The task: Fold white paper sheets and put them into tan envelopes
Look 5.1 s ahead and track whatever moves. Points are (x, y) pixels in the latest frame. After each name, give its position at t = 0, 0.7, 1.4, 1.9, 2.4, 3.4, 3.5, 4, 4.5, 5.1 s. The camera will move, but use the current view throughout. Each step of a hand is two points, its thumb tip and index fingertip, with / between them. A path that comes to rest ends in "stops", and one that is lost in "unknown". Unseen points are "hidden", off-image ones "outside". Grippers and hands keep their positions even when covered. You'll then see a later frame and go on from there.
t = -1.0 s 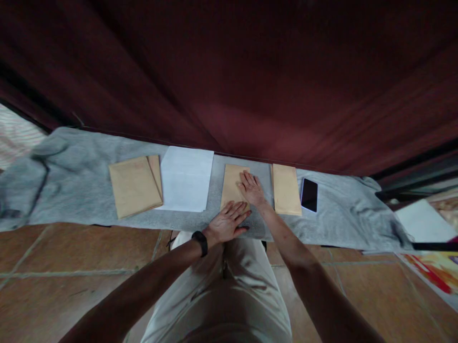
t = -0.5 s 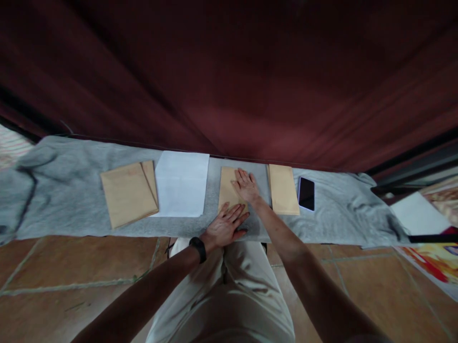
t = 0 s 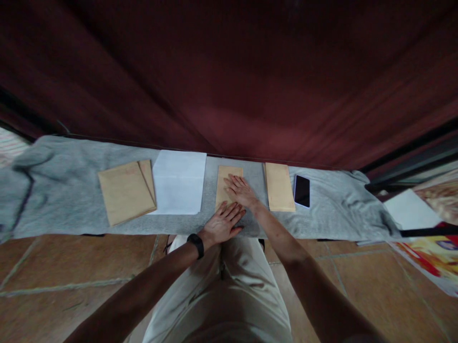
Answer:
left hand: (242, 229)/(245, 213) (240, 229)/(241, 217) (239, 230)/(238, 219) (238, 232)/(240, 218) (232, 220)/(237, 208) (239, 198)/(240, 187) (240, 195)/(240, 185) (240, 185)/(239, 175) (238, 184)/(236, 174) (238, 197)/(242, 188)
right hand: (228, 190)/(225, 181) (227, 203)/(221, 196) (230, 211)/(225, 204) (234, 216)/(230, 206) (235, 219)/(232, 205) (236, 220)/(233, 209) stops

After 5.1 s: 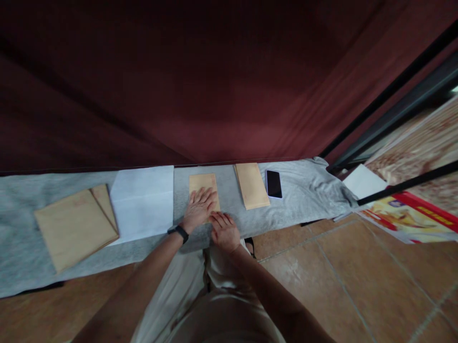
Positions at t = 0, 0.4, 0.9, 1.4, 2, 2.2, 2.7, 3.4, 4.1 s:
left hand: (212, 204)/(216, 194) (211, 212)/(216, 201) (207, 230)/(211, 216) (209, 233)/(214, 217) (213, 238)/(213, 216) (214, 241)/(213, 217) (213, 238)/(211, 222) (225, 232)/(221, 215) (210, 217)/(216, 210)
right hand: (212, 230)/(208, 219) (212, 230)/(208, 221) (213, 230)/(208, 223) (217, 223)/(211, 221) (217, 221)/(211, 220) (218, 221)/(212, 219) (215, 221)/(210, 220) (209, 211)/(203, 203) (211, 199)/(209, 190)

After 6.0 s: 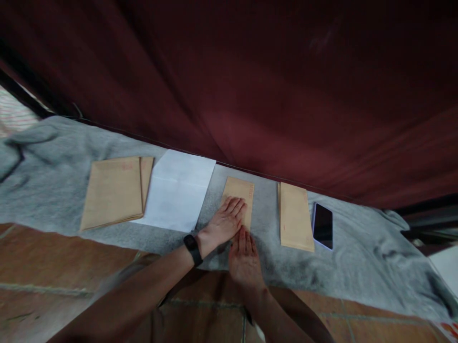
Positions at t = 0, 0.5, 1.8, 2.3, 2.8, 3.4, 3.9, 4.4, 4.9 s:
small tan envelope: (235, 208) (235, 208) (235, 208) (237, 206) (263, 184) (243, 202) (240, 204) stops
left hand: (240, 220)/(246, 207) (240, 228)/(251, 217) (237, 208)/(235, 194) (238, 209)/(236, 195) (235, 193)/(232, 181) (238, 208)/(239, 197) (229, 204)/(231, 189) (252, 241)/(250, 215) (245, 240)/(245, 218)
right hand: (236, 250)/(235, 233) (235, 254)/(234, 240) (251, 228)/(247, 224) (251, 222)/(246, 221) (274, 220)/(271, 200) (245, 227)/(241, 212) (236, 232)/(240, 215) (241, 235)/(238, 216) (248, 231)/(246, 215)

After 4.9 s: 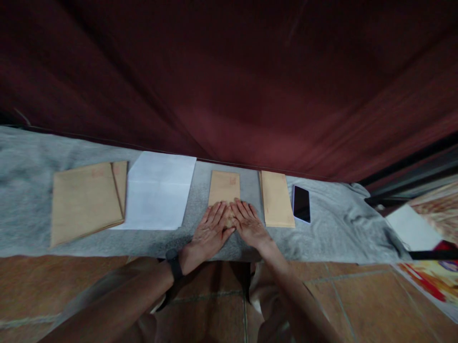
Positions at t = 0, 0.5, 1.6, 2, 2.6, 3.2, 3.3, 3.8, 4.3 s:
left hand: (232, 228)/(230, 209) (231, 231)/(234, 214) (221, 212)/(225, 196) (221, 196)/(224, 184) (233, 182)/(236, 174) (233, 191)/(239, 183) (232, 193)/(239, 185) (231, 222)/(234, 205) (235, 250)/(235, 224)
right hand: (234, 220)/(232, 205) (227, 214)/(224, 200) (226, 210)/(227, 197) (225, 210)/(226, 197) (224, 209)/(226, 197) (226, 221)/(226, 206) (226, 228)/(225, 208) (232, 221)/(234, 205) (236, 222)/(234, 205)

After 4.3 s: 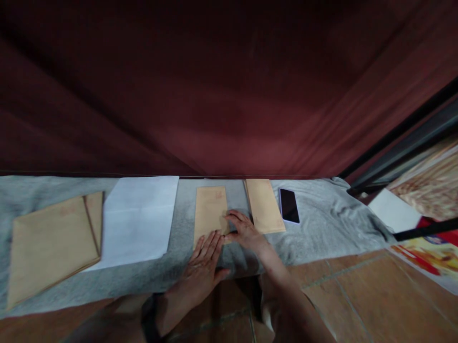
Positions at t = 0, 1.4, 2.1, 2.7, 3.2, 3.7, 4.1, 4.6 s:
left hand: (228, 268)/(225, 240) (222, 274)/(212, 242) (225, 275)/(218, 244) (230, 275)/(221, 242) (235, 274)/(234, 245) (236, 267)/(236, 240) stops
right hand: (227, 237)/(223, 219) (222, 260)/(227, 235) (217, 267)/(216, 245) (226, 251)/(219, 245) (226, 227)/(223, 214) (224, 212)/(225, 200) (206, 196)/(205, 185) (200, 211)/(196, 200)

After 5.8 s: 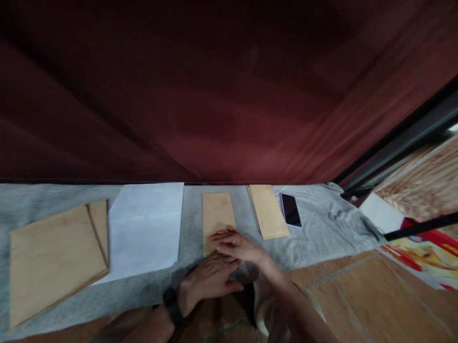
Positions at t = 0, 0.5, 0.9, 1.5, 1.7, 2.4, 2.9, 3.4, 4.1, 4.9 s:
left hand: (241, 288)/(244, 266) (230, 255)/(231, 234) (222, 241)/(225, 226) (223, 243)/(224, 226) (225, 243)/(226, 226) (222, 243)/(217, 226) (221, 241)/(217, 223) (212, 225)/(198, 210) (207, 227)/(207, 210) (231, 237)/(231, 222)
right hand: (215, 248)/(208, 247) (234, 230)/(226, 225) (229, 239)/(227, 222) (234, 247)/(230, 224) (238, 245)/(235, 220) (235, 240)/(235, 230) (231, 241)/(232, 230) (235, 231)/(239, 231) (233, 239)/(238, 237) (232, 241)/(237, 243)

